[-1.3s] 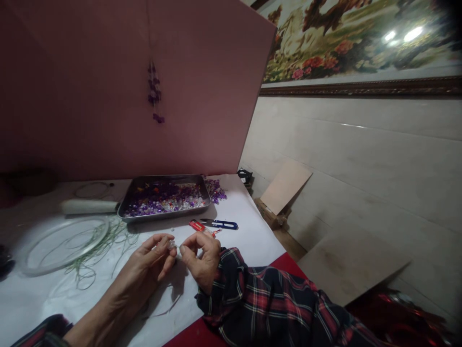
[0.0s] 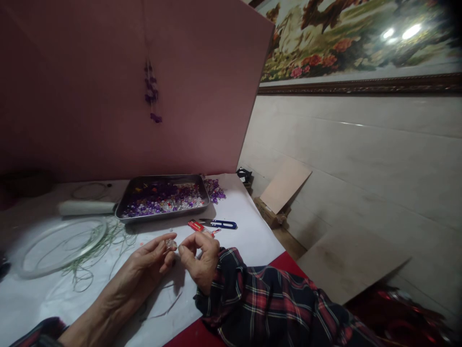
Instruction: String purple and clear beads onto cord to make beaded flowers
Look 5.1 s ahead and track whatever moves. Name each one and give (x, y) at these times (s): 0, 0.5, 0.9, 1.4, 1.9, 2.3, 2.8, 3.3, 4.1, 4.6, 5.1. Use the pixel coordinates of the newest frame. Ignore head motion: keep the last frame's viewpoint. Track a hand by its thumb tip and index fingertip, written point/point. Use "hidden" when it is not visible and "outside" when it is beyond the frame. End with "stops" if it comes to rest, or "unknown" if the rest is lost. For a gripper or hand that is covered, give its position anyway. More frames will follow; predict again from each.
left hand: (170, 246)/(175, 236) (170, 246)/(174, 239) (169, 247)/(174, 240) (171, 247)/(175, 239) (173, 247)/(175, 239) (175, 248)/(176, 240) (174, 245)/(174, 239) (173, 246)/(175, 239) (177, 248)/(178, 247) (174, 242)/(171, 245) (169, 246)/(171, 240)

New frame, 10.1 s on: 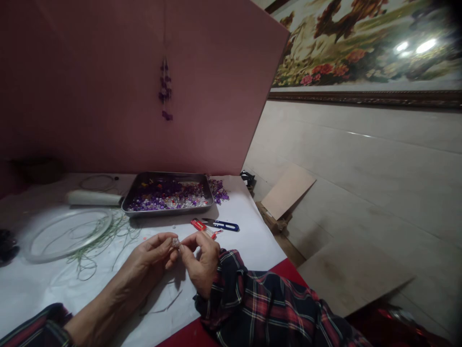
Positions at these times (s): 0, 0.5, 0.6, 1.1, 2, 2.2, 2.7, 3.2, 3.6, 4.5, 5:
left hand: (177, 240)/(178, 239) (179, 241)/(177, 239) (180, 242)/(176, 242) (183, 248)/(177, 239) (175, 244)/(174, 245) (176, 242)/(175, 244) (174, 239)/(174, 241) (181, 247)/(177, 238) (182, 247)/(176, 236) (178, 243)/(176, 237) (173, 239)/(170, 233)
right hand: (183, 245)/(181, 251) (180, 247)/(180, 241) (180, 247)/(178, 241) (182, 241)/(179, 241) (178, 243)/(177, 241) (179, 242)/(178, 241) (181, 242)/(176, 241) (178, 244)/(178, 242) (178, 245)/(181, 236) (177, 244)/(179, 249) (179, 245)/(180, 250)

